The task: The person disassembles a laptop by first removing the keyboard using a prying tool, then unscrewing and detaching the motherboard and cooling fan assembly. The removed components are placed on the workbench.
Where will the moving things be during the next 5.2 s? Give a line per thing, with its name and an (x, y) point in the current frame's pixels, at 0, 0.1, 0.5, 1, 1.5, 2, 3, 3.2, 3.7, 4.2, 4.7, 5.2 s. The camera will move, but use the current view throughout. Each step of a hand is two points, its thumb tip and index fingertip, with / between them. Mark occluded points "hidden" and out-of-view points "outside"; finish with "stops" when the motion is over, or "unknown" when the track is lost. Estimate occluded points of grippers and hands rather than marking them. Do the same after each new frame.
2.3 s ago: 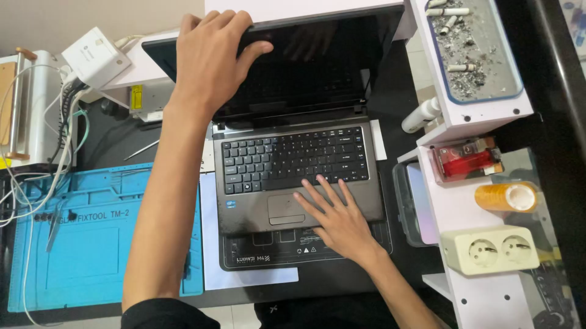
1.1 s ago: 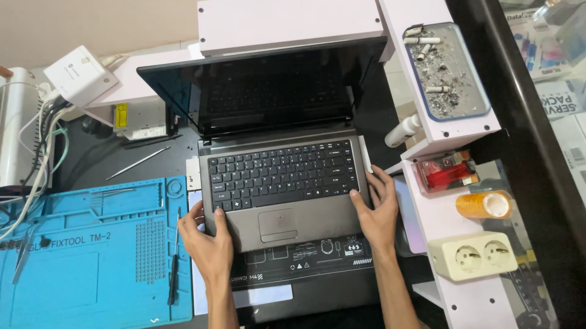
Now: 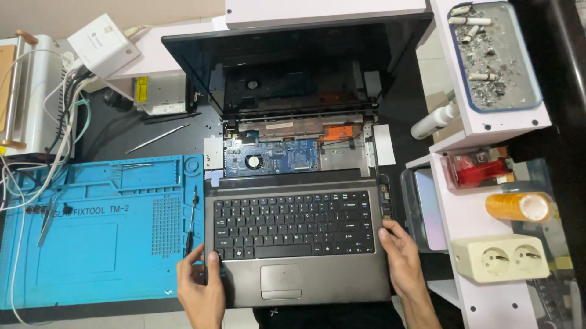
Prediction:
gray palmrest cover with touchpad: (296, 261) (300, 259) (303, 219) (302, 210) stops
black laptop keyboard: (294, 225) (297, 223) (301, 185) (301, 179) stops
thin metal prying tool: (157, 139) (157, 139) (157, 139) (157, 139) (157, 139) (169, 122) (225, 217) (234, 219) (244, 217) (264, 226) (254, 228) (329, 166)
left hand: (213, 253)/(201, 245) (216, 255)/(205, 246) (221, 218)/(213, 206) (210, 194)/(201, 185) (155, 138)/(151, 132) (158, 127)/(155, 124) (228, 218)/(228, 212) (239, 222)/(239, 218) (249, 221)/(249, 215) (253, 246)/(259, 230) (256, 222)/(253, 218) (326, 166)/(327, 159)
right hand: (381, 230)/(372, 225) (384, 229)/(375, 222) (382, 191)/(385, 179) (378, 184)/(382, 176) (377, 187)/(389, 173) (314, 215)/(317, 194) (311, 230)/(289, 211) (309, 228)/(288, 212) (301, 236)/(279, 222) (301, 237)/(279, 221) (303, 233)/(284, 221) (351, 179)/(364, 156)

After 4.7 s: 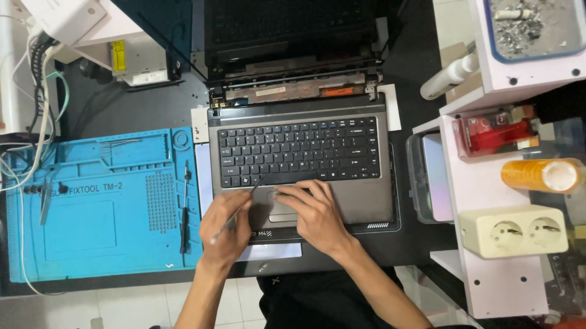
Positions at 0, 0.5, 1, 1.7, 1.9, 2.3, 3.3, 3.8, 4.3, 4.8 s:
thin metal prying tool: (236, 213) (318, 137) (323, 123) (336, 146) (346, 156) (331, 145) (311, 94) (314, 97) (332, 87) (338, 87)
left hand: (248, 201)/(244, 198) (322, 135)/(322, 127) (324, 118)/(324, 114) (321, 152)/(333, 134) (330, 153)/(341, 143) (317, 153)/(331, 134) (309, 92)/(311, 98) (319, 97)/(322, 102) (336, 86)/(341, 95) (341, 86)/(350, 95)
right hand: (301, 209)/(280, 198) (351, 149)/(366, 121) (347, 151)/(373, 116) (346, 153)/(375, 117) (344, 152)/(376, 117) (346, 154)/(376, 117) (342, 156)/(381, 117) (339, 160)/(385, 114) (337, 159)/(391, 110) (336, 158)/(394, 108)

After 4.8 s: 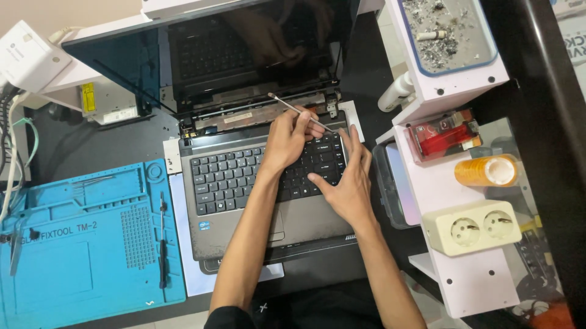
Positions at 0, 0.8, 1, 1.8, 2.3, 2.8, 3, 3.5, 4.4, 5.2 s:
thin metal prying tool: (301, 113) (302, 109) (294, 105) (269, 119) (257, 123) (224, 126) (194, 134) (176, 140) (154, 151) (155, 154)
left hand: (307, 111)/(316, 118) (308, 106)/(315, 119) (304, 107)/(312, 115) (274, 117)/(283, 128) (260, 122)/(267, 136) (228, 126)/(237, 137) (198, 133)/(211, 144) (178, 139)/(186, 149) (157, 148)/(168, 156) (167, 156)/(173, 163)
right hand: (309, 177)/(355, 127) (293, 162)/(337, 118) (292, 158)/(335, 121) (308, 152)/(323, 138) (308, 149)/(322, 141) (302, 153)/(317, 144) stops

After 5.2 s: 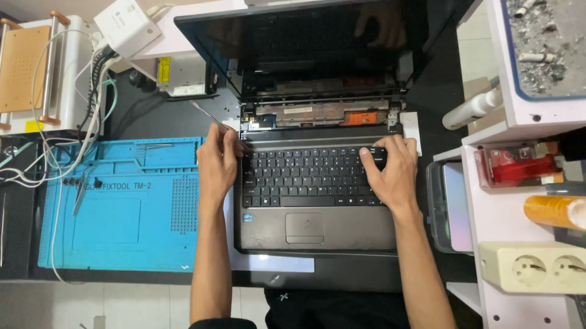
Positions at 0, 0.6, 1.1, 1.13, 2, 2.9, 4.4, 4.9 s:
thin metal prying tool: (220, 125) (215, 124) (233, 180) (235, 183) (225, 149) (243, 114) (278, 117) (273, 126)
left hand: (231, 129)/(234, 138) (224, 125)/(231, 136) (235, 166)/(238, 163) (236, 169)/(240, 164) (236, 146)/(238, 148) (255, 127)/(250, 128) (267, 134)/(262, 136) (260, 141)/(254, 142)
right hand: (363, 151)/(376, 149) (364, 152)/(376, 148) (361, 154)/(375, 148) (360, 155)/(375, 148) (358, 160)/(374, 149) (353, 161)/(370, 147) (359, 159)/(372, 147) (360, 159)/(372, 147)

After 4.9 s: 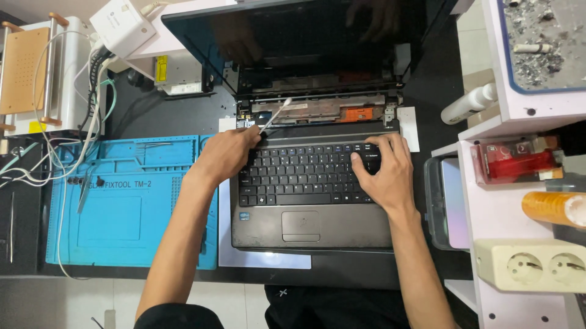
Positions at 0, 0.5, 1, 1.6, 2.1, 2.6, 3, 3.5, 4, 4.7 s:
thin metal prying tool: (269, 123) (210, 124) (202, 135) (192, 167) (213, 185) (213, 196) (240, 208) (218, 209) (177, 200) (167, 117)
left hand: (256, 139)/(251, 140) (225, 134)/(229, 144) (221, 141)/(228, 152) (215, 161)/(222, 164) (222, 170)/(224, 168) (223, 181)/(223, 179) (240, 186)/(235, 176) (224, 183)/(219, 172) (199, 197)/(203, 199) (155, 127)/(161, 117)
right hand: (357, 155)/(369, 143) (357, 154)/(368, 143) (357, 152)/(365, 143) (356, 152)/(366, 142) (356, 153)/(366, 144) (356, 153)/(365, 145) (356, 154)/(365, 144) (365, 151)/(372, 147) (378, 158)/(383, 153) (382, 146)/(387, 142)

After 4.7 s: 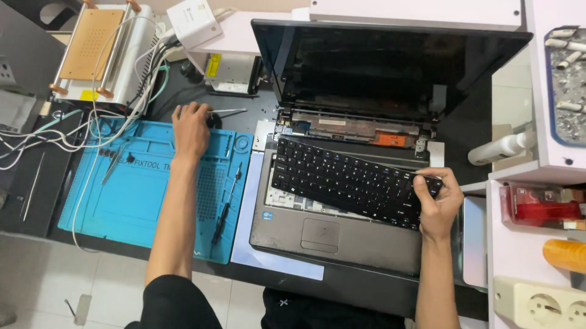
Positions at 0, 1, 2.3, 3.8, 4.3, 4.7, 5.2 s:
black laptop keyboard: (353, 184) (349, 186) (351, 183) (354, 185) (351, 184) (353, 183) (343, 173)
left hand: (202, 118)/(210, 110) (283, 173)/(286, 168) (285, 172)/(277, 162) (280, 172)/(282, 168) (285, 171)/(280, 166) (269, 172)/(278, 167) (264, 173)/(269, 168)
right hand: (417, 177)/(422, 174) (424, 183)/(430, 170) (424, 179)/(430, 160) (438, 181)/(433, 173) (423, 179)/(432, 162) (434, 180)/(428, 172) (440, 179)/(430, 164)

